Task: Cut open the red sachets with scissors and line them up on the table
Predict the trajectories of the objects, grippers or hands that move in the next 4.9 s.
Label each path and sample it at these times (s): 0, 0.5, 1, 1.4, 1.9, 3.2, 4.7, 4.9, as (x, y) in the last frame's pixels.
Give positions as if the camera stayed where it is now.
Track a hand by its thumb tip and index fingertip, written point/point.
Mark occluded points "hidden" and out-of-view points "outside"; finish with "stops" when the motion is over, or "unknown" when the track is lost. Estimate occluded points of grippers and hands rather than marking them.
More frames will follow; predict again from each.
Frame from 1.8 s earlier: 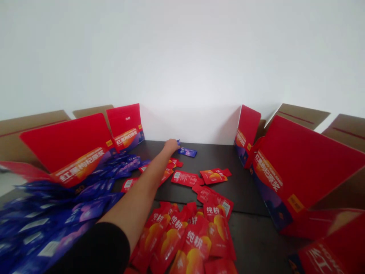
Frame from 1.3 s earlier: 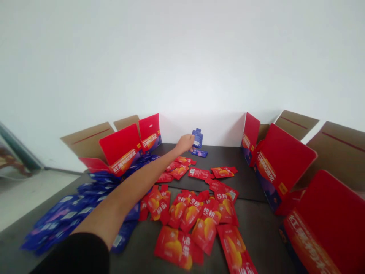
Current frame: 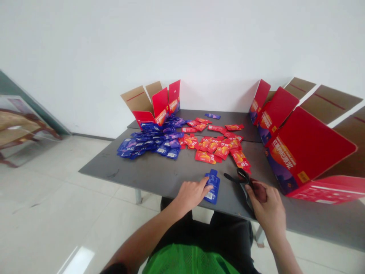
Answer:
black scissors with brown cloth: (248, 187) (216, 179) (207, 176) (208, 165) (206, 165) (232, 169) (249, 184) (249, 185)
left hand: (210, 187)/(207, 179) (210, 214)/(214, 205) (206, 212)/(212, 206) (205, 212)/(212, 206) (205, 211)/(212, 205) (208, 211)/(214, 200) (198, 188)/(196, 184) (202, 189)/(200, 182)
right hand: (248, 188)/(253, 184) (220, 183)/(221, 177) (209, 178)/(208, 171) (208, 170)/(208, 164) (207, 168)/(206, 163) (233, 172)/(237, 167) (250, 184)/(256, 183) (250, 184)/(256, 183)

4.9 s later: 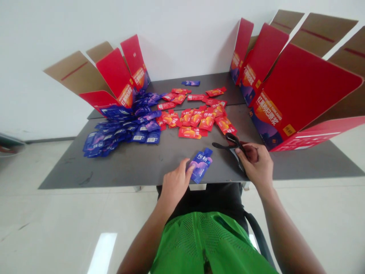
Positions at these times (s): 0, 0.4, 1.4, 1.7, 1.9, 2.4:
blue sachet: (200, 165) (197, 170) (197, 171) (195, 174) (197, 170) (197, 168)
black scissors with brown cloth: (238, 151) (208, 156) (196, 150) (190, 160) (196, 149) (196, 147)
left hand: (192, 168)/(188, 161) (199, 196)/(201, 186) (194, 193)/(200, 190) stops
right hand: (238, 150)/(244, 147) (210, 159)/(212, 153) (197, 155)/(195, 149) (195, 161)/(193, 156) (197, 153)/(196, 147) (198, 150)/(198, 145)

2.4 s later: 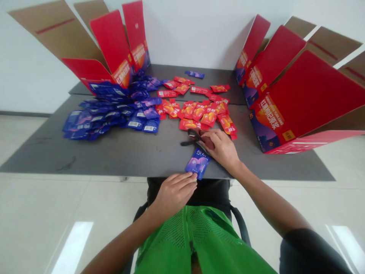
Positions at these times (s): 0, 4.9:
left hand: (196, 188)/(198, 186) (195, 74)/(194, 71)

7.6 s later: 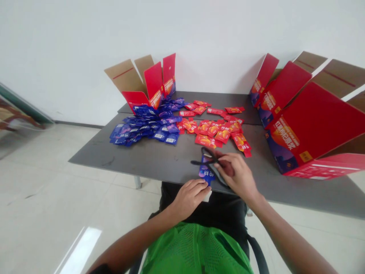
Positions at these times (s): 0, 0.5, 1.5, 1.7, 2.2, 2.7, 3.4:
blue sachet: (207, 170) (208, 169) (207, 170) (209, 158) (209, 158) (206, 175) (206, 156)
black scissors with brown cloth: (216, 164) (206, 150) (203, 150) (194, 170) (194, 170) (196, 159) (193, 168)
right hand: (220, 167)/(220, 162) (207, 153)/(206, 149) (204, 152)/(203, 148) (199, 169)/(197, 164) (198, 170)/(195, 166) (200, 160)/(198, 156) (199, 167)/(197, 162)

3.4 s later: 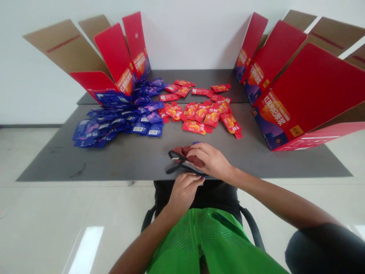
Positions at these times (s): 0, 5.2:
left hand: (201, 182)/(206, 180) (175, 89)/(171, 87)

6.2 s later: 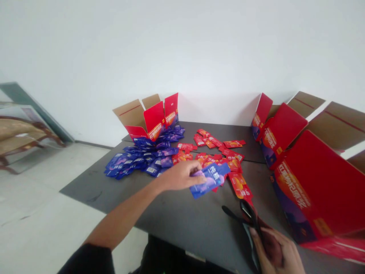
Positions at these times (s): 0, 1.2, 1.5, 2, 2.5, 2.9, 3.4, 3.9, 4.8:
blue sachet: (209, 180) (203, 225) (213, 199) (209, 209) (203, 216) (201, 222) (199, 225) (198, 228) (199, 225)
black scissors with brown cloth: (255, 231) (226, 220) (196, 211) (222, 197) (211, 213) (219, 208) (199, 199) (195, 205) (197, 195)
left hand: (208, 181)/(198, 178) (187, 258)/(198, 251) (190, 259)/(199, 246) (205, 257)/(206, 236) (205, 257)/(208, 236) (198, 261)/(204, 245) (196, 258)/(203, 249) stops
right hand: (252, 236)/(261, 230) (224, 222)/(229, 216) (199, 216)/(196, 209) (220, 196)/(225, 192) (211, 212)/(214, 206) (217, 206)/(221, 202) (203, 200)/(202, 196) (198, 209)/(197, 204) (202, 196)/(199, 192)

